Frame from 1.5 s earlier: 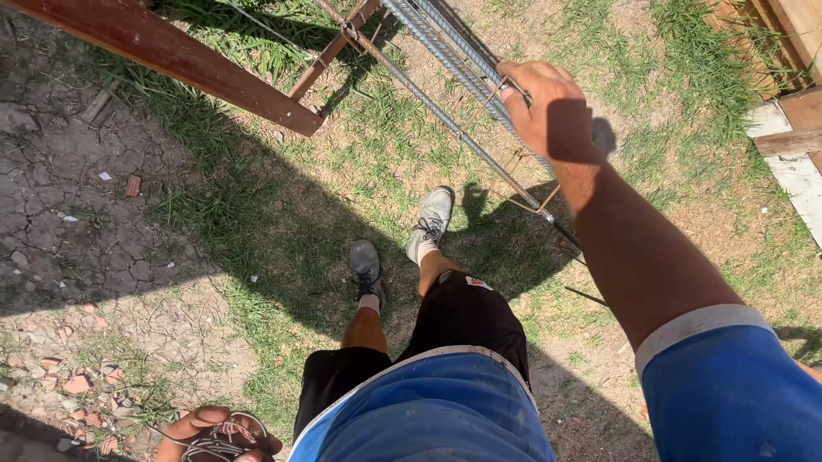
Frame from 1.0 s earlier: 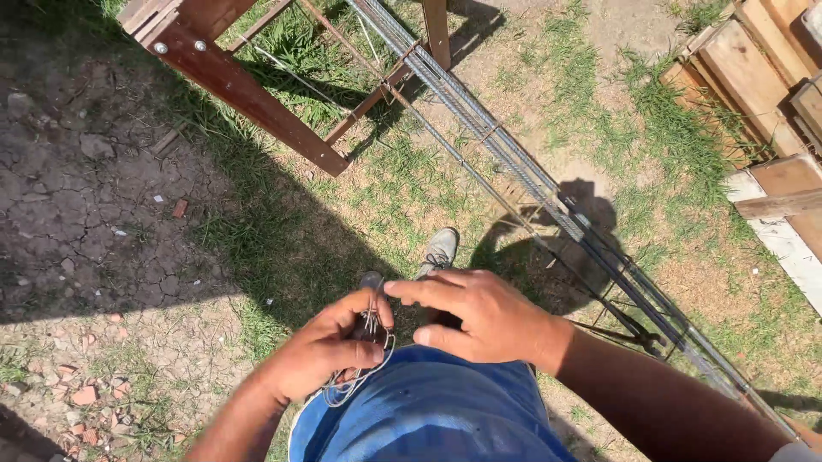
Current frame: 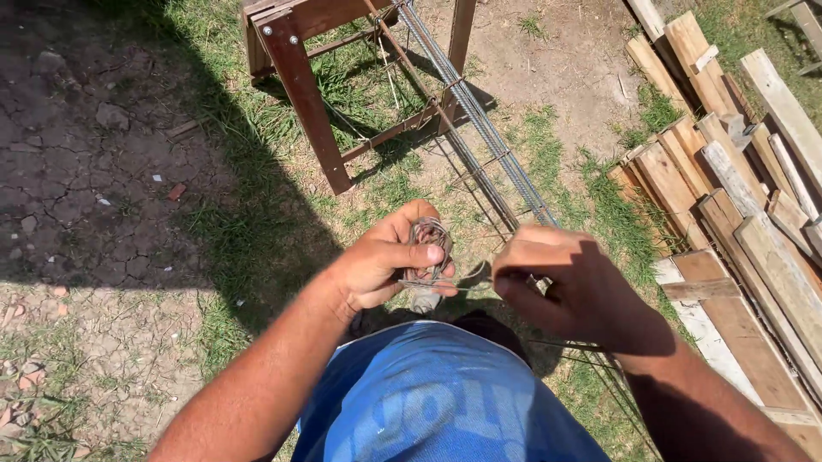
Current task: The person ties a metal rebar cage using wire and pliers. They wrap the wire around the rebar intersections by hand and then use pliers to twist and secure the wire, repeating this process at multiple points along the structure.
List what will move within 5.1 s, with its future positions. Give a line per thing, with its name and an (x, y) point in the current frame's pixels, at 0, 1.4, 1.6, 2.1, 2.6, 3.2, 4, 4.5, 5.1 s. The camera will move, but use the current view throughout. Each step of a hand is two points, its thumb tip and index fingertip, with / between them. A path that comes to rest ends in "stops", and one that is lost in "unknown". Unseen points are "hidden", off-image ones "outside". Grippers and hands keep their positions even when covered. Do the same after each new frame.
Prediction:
coil of tie wire: (428, 261) (444, 315) (420, 403) (542, 386) (584, 417) (535, 415) (519, 354) (492, 344) (510, 283)
rusty rectangular rebar stirrup: (488, 163) (488, 163) (488, 163) (488, 163) (488, 163) (488, 163) (527, 232) stops
left hand: (443, 256)/(435, 233) (567, 377)/(512, 376) (504, 416)/(445, 437) (603, 437)/(578, 392) outside/(616, 415) (518, 435)/(538, 405) (517, 346)/(522, 343) (489, 326)/(495, 318) (516, 257)/(514, 234)
right hand: (488, 283)/(498, 289) (495, 353)/(473, 336) (508, 367)/(513, 362) (572, 345)/(548, 343) (679, 418)/(648, 420) (621, 391)/(607, 408) (554, 224)/(548, 224) stops

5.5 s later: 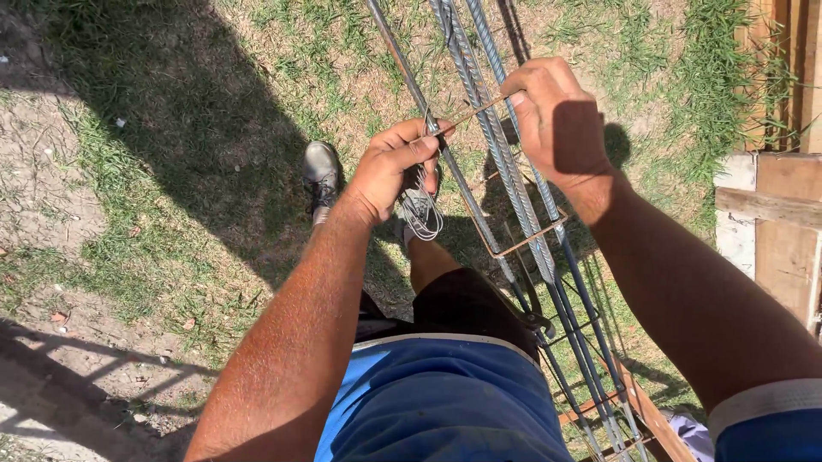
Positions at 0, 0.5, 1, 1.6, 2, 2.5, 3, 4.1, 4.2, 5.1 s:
coil of tie wire: (420, 203) (415, 206) (413, 219) (443, 222) (445, 217) (437, 221) (421, 215) (429, 207) (426, 206) (389, 195)
left hand: (435, 140)/(452, 128) (428, 150)/(444, 129) (436, 146)/(450, 131) (438, 136)/(448, 126) (439, 133)/(447, 125) (438, 136)/(446, 132) (439, 145)/(447, 131) (432, 136)/(444, 127) (429, 135)/(440, 127) (425, 128)/(419, 116)
right hand: (516, 84)/(507, 86) (506, 100)/(524, 63) (499, 87)/(507, 78) (504, 84)/(514, 79) (521, 92)/(520, 77) (486, 116)/(514, 82) (481, 110)/(507, 63) (481, 106)/(503, 65) (478, 106)/(499, 66) (453, 147)/(445, 120)

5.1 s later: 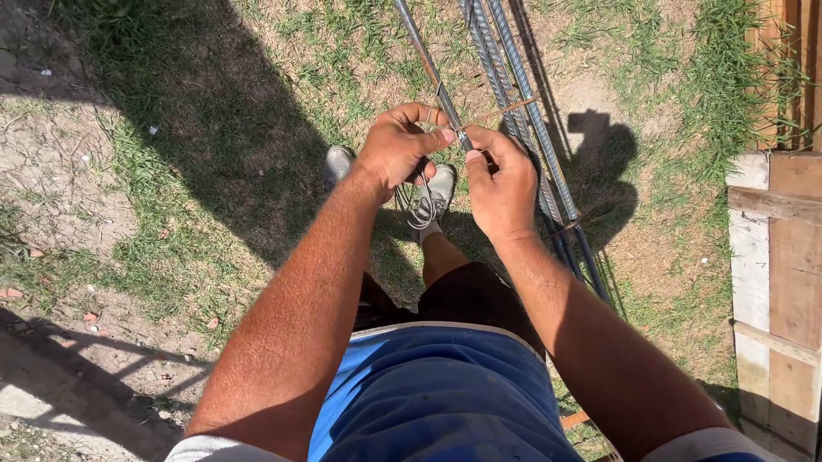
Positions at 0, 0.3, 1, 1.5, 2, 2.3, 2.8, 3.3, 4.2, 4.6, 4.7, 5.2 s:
coil of tie wire: (416, 199) (318, 272) outside outside outside (178, 352) (271, 329) (324, 254) (389, 205) (371, 203) (372, 201) (412, 184)
left hand: (450, 137)/(444, 126) (383, 197)/(378, 216) outside/(455, 461) unknown
right hand: (476, 154)/(469, 129) (519, 142)/(523, 116) (610, 407)/(599, 365) (628, 438)/(609, 406) outside/(249, 451) (307, 345)/(296, 348) (494, 273)/(481, 284) (551, 132)/(543, 85) (502, 76)/(489, 54) (489, 114)/(488, 94) (487, 113)/(492, 103) (595, 37)/(609, 56)

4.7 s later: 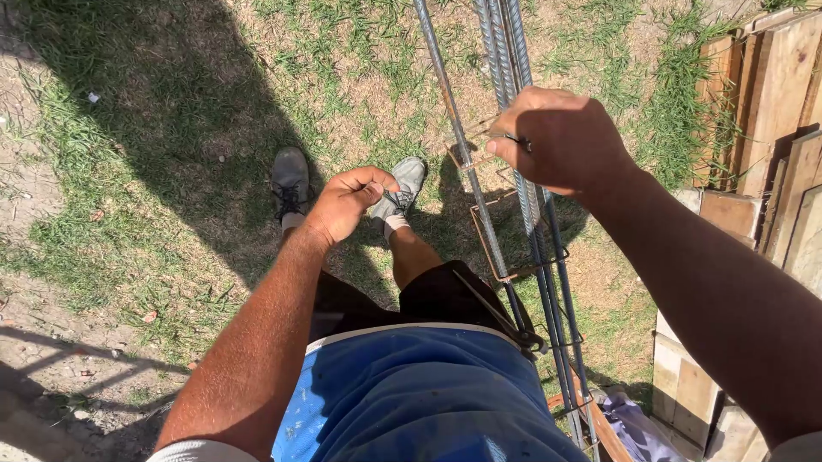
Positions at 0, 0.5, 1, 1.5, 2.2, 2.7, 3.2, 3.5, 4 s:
coil of tie wire: (365, 210) (409, 198) (422, 209) (423, 205) (424, 199) (424, 192) (411, 189) (411, 194) (420, 194)
rusty rectangular rebar stirrup: (488, 155) (501, 153) (507, 149) (503, 152) (509, 149) (523, 147) (525, 144) (521, 146) (516, 147)
left hand: (382, 185)/(395, 191) (458, 170)/(460, 149) (460, 174)/(454, 172) (454, 168)/(464, 157) (456, 165)/(463, 156) (464, 170)/(470, 161) (458, 161)/(464, 157) stops
right hand: (493, 139)/(498, 129) (604, 84)/(613, 103) (634, 90)/(652, 120) (623, 116)/(619, 145) (407, 258)/(423, 277) (467, 168)/(467, 163) (481, 189)/(482, 179) (496, 188)/(501, 175) (512, 233)/(499, 226)

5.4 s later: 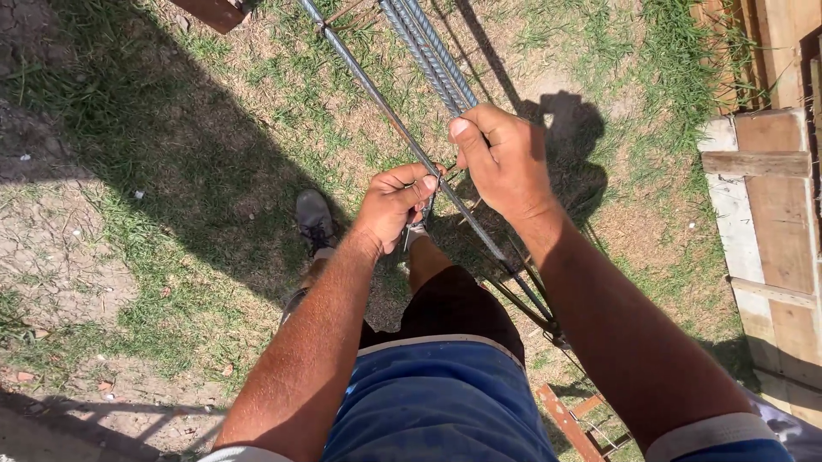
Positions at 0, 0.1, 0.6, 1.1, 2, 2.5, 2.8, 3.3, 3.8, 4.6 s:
coil of tie wire: (416, 221) (415, 221) (418, 223) (413, 212) (413, 213) (394, 214) (369, 216) (402, 242) (430, 233) (404, 160)
rusty rectangular rebar stirrup: (456, 171) (454, 173) (464, 165) (466, 159) (470, 150) stops
left hand: (432, 180)/(438, 171) (432, 181)/(438, 174) (432, 181)/(436, 173) (443, 181)/(445, 172) (438, 185)/(441, 175) (404, 191)/(404, 190) (400, 198)/(388, 200) (447, 181)/(436, 197) (445, 198)/(441, 206) (438, 149)/(432, 144)
right hand: (462, 120)/(456, 143) (449, 128)/(446, 151) (437, 151)/(437, 179) (455, 176)/(465, 191) (434, 192)/(423, 219) (416, 201)/(403, 221) (413, 202)/(399, 222) (410, 185)/(398, 191) (391, 177)/(373, 175) (386, 175)/(375, 170)

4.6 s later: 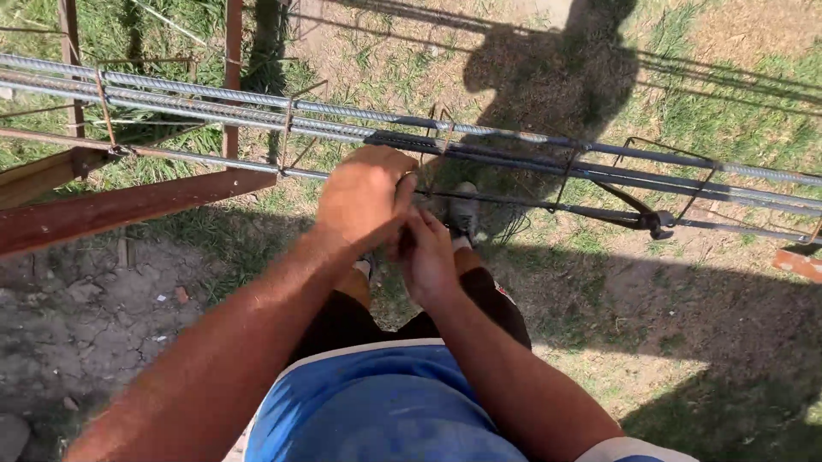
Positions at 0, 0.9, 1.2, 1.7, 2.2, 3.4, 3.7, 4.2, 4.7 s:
coil of tie wire: (401, 205) (525, 211) (525, 211) (525, 211) (525, 211) (525, 211) (525, 211) (525, 211) hidden
long-handled black pliers: (622, 212) (622, 212) (622, 212) (664, 242) outside (450, 262) (448, 256) (450, 270) (453, 287)
left hand: (416, 179)/(414, 175) (434, 182)/(411, 200) (429, 186)/(410, 204) (437, 191)/(413, 208) (440, 181)/(423, 204) (448, 180)/(420, 197) (446, 181)/(419, 198) (447, 180)/(421, 199) (417, 349)/(456, 351)
right hand: (408, 214)/(399, 216) (472, 270)/(461, 270) (607, 242)/(619, 232) (673, 237)/(661, 237) (746, 350)/(696, 368) (441, 246)/(449, 273) (441, 233)/(462, 257) (433, 234)/(443, 266) (435, 243)/(443, 265)

